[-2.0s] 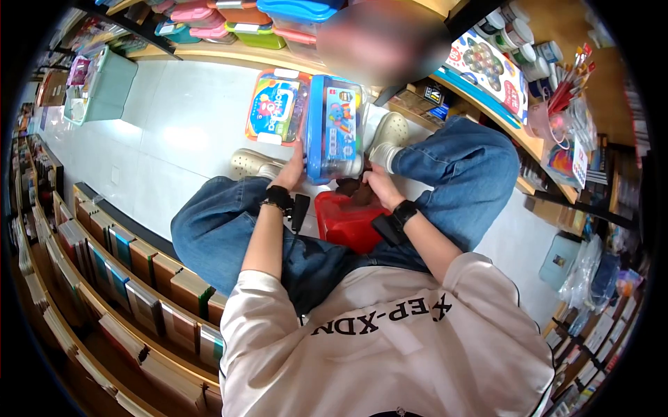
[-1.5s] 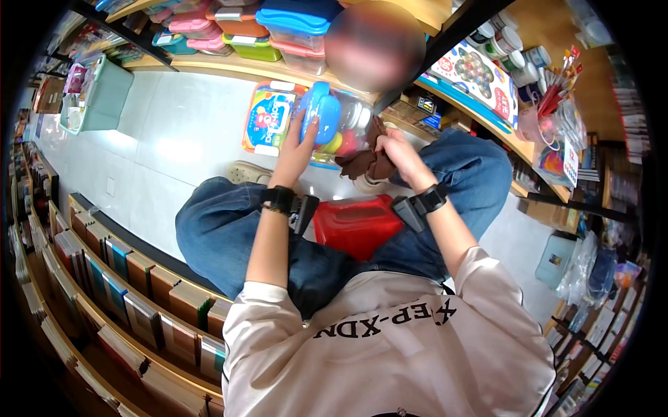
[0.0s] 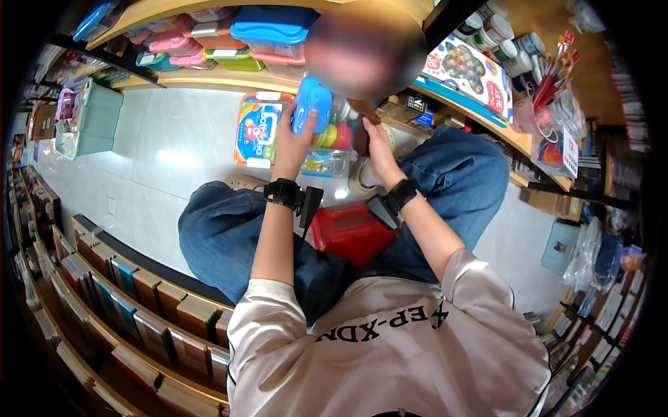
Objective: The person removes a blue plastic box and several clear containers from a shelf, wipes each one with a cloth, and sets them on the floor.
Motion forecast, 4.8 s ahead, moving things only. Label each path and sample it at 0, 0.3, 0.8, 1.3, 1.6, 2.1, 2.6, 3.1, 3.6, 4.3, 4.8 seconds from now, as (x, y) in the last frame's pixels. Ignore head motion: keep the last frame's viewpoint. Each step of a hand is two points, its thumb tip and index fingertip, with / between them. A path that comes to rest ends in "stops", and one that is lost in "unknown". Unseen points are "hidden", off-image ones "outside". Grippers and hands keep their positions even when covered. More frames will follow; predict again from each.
clear plastic box with blue lid: (326, 118) (296, 127) (281, 139) (285, 136) (283, 139) (271, 130) (246, 136) (254, 133) (256, 129) (162, 156) (205, 143)
brown cloth: (363, 123) (310, 115) (303, 113) (262, 141) (309, 133) (366, 164) (363, 165) (359, 169) (389, 169) (355, 129) (327, 123)
left hand: (307, 109)/(295, 103) (266, 128)/(278, 124) (242, 154)/(255, 153) (247, 155)/(252, 148) (244, 158)/(256, 154) (239, 153)/(242, 151) (272, 160)/(246, 143) (279, 154)/(260, 142) (258, 123)/(253, 128) (145, 154)/(141, 153) (202, 148)/(193, 148)
right hand: (365, 116)/(357, 112) (322, 131)/(322, 112) (316, 119)/(315, 104) (271, 169)/(265, 146) (321, 150)/(310, 126) (372, 154)/(364, 141) (370, 157)/(360, 146) (364, 165)/(355, 153) (402, 171)/(386, 153) (384, 135)/(353, 116) (360, 133)/(330, 114)

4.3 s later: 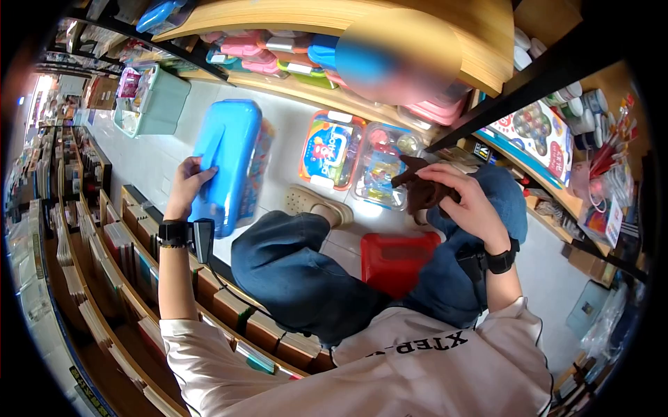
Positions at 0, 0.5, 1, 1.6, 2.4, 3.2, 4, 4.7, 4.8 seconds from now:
clear plastic box with blue lid: (231, 167) (271, 150) (283, 144) stops
clear plastic box with blue lid: hidden hidden hidden hidden outside hidden outside (267, 92) (285, 142)
brown cloth: (423, 188) (398, 174) (379, 167) (377, 169) (409, 203) (426, 195) (445, 190) (369, 222) (381, 256)
left hand: (214, 165)/(210, 161) (268, 156)/(259, 154) (293, 158)/(278, 143) (268, 150)/(268, 151) outside outside (276, 76)/(233, 16) (233, 168)/(234, 116) (261, 220)/(255, 159)
right hand: (448, 198)/(424, 175) (426, 191)/(402, 167) (402, 183)/(381, 162) (402, 183)/(380, 163) (422, 204)/(407, 183) (435, 201)/(417, 179) (467, 175)/(454, 132) (386, 185)/(353, 143) (396, 229)/(366, 190)

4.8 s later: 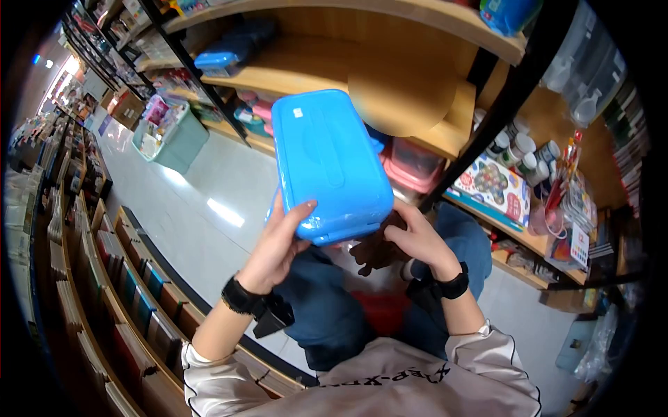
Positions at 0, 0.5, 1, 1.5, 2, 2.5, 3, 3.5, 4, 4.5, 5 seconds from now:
clear plastic box with blue lid: (331, 167) (372, 216) stops
brown cloth: (378, 248) (397, 263) (393, 275) (406, 251) (386, 238) (365, 182) (356, 222) (369, 254) (368, 177) (370, 205) (373, 249)
left hand: (313, 204)/(302, 180) (360, 236)/(358, 229) (355, 244)/(340, 234) (403, 261)/(403, 244) (376, 237)/(374, 220) (371, 265)/(343, 235) (370, 266)/(346, 236) (367, 267)/(345, 233) stops
right hand: (387, 227)/(370, 204) (399, 253)/(392, 233) (399, 264)/(397, 252) (413, 240)/(404, 238) (394, 224)/(387, 223) (368, 186)/(364, 171) (356, 239)/(344, 226) (376, 265)/(363, 261) (373, 181)/(365, 169) (370, 220)/(362, 204) (375, 264)/(366, 248)

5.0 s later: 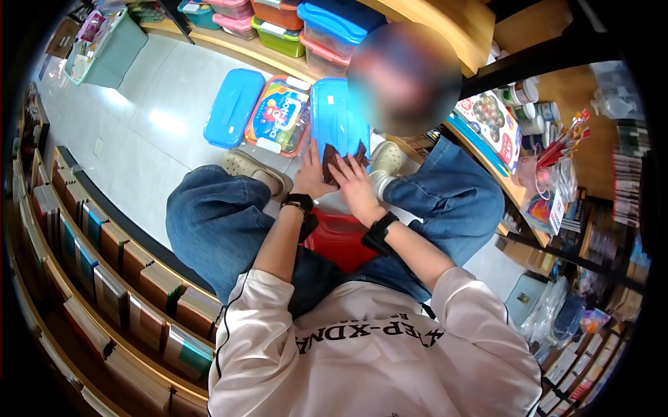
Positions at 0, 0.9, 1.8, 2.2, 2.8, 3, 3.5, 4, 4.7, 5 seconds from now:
brown cloth: (341, 163) (332, 90) (358, 154) (347, 171) (347, 115) (346, 128) (348, 156) (353, 116) (350, 166) (334, 158)
right hand: (343, 182)/(333, 162) (341, 98)/(327, 83) (356, 171)/(349, 151) (354, 182)/(343, 170) (341, 127)/(334, 108) (340, 145)/(332, 126) (350, 169)/(337, 160) (350, 133)/(341, 114) (356, 182)/(343, 161) (332, 178)/(319, 158)

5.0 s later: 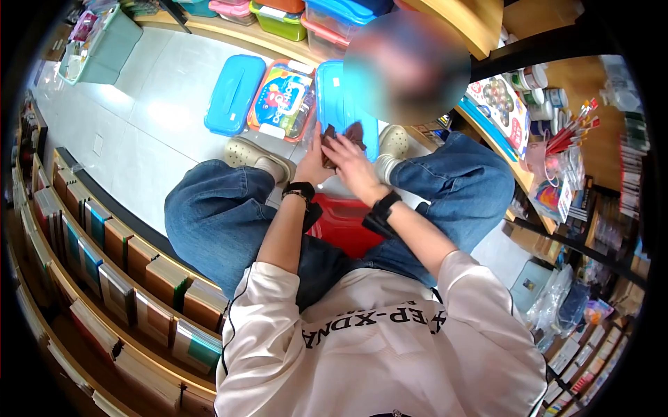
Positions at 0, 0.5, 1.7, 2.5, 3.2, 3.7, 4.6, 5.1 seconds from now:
brown cloth: (341, 142) (365, 152) (366, 90) (367, 157) (368, 88) (380, 133) (400, 135) (379, 138)
left hand: (341, 166)/(315, 119) (343, 166)/(314, 118) (353, 161)/(314, 119) stops
right hand: (339, 163)/(325, 143) (369, 173)/(358, 153) (363, 107)/(362, 85) (372, 177)/(365, 154) (374, 100)/(369, 78) (387, 133)/(377, 120) (411, 132)/(406, 113) (398, 133)/(405, 122)

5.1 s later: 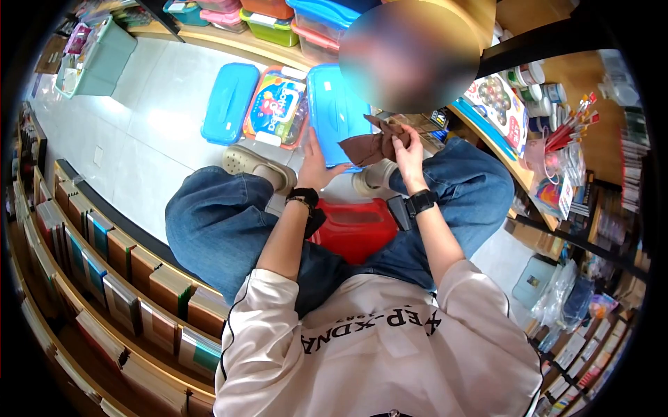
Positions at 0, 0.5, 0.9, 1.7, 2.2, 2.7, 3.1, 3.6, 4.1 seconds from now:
brown cloth: (375, 143) (370, 132) (371, 135) (314, 69) (300, 109) (320, 173) (338, 188) (378, 142) (359, 122)
left hand: (347, 165)/(307, 124) (348, 165)/(308, 124) (347, 164)/(307, 126) (341, 174)/(300, 135) (337, 176)/(294, 141) (299, 160)/(290, 143) (331, 151)/(305, 129) (337, 153)/(302, 131) (339, 157)/(304, 131)
right hand: (393, 136)/(400, 125) (362, 145)/(378, 122) (371, 138)/(374, 126) (318, 76)/(313, 69) (300, 135)/(295, 128) (322, 200)/(318, 193) (345, 207)/(336, 200) (393, 148)/(386, 133) (363, 151)/(354, 132)

